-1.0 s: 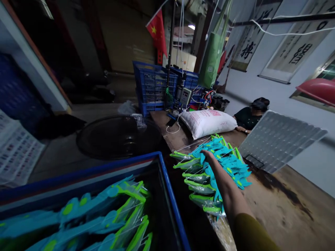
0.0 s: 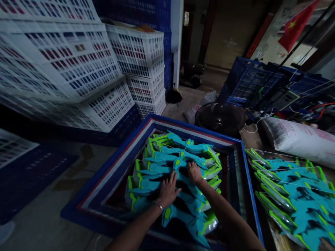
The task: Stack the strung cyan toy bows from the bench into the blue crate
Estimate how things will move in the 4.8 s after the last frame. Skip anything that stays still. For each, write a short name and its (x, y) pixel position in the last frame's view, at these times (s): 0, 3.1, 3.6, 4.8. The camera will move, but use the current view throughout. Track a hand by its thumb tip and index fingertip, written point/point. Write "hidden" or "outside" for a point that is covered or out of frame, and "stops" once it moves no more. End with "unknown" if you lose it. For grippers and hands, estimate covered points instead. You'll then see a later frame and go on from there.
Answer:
left hand: (178, 187)/(177, 172) (178, 171)/(178, 161) (177, 172)/(178, 161) (178, 167)/(178, 158)
right hand: (190, 167)/(188, 163) (193, 157)/(195, 154) (192, 154)/(192, 155) (191, 155)/(190, 155)

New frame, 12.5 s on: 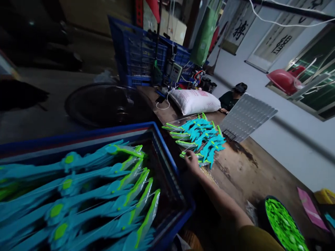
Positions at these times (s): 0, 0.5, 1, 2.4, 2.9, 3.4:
cyan and green toy bow: (212, 147) (201, 144) (178, 136) hidden hidden hidden
cyan and green toy bow: hidden hidden hidden (213, 148) (170, 167) (54, 216)

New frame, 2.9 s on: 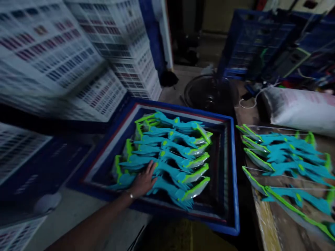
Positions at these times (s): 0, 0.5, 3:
cyan and green toy bow: (229, 169) (164, 147) hidden
cyan and green toy bow: (299, 194) (299, 194) (172, 137)
left hand: (154, 176)/(155, 164) (152, 173)/(159, 163) (162, 161)/(163, 150)

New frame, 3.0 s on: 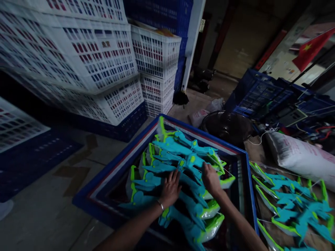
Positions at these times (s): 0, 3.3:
left hand: (178, 184)/(180, 172) (182, 172)/(181, 160)

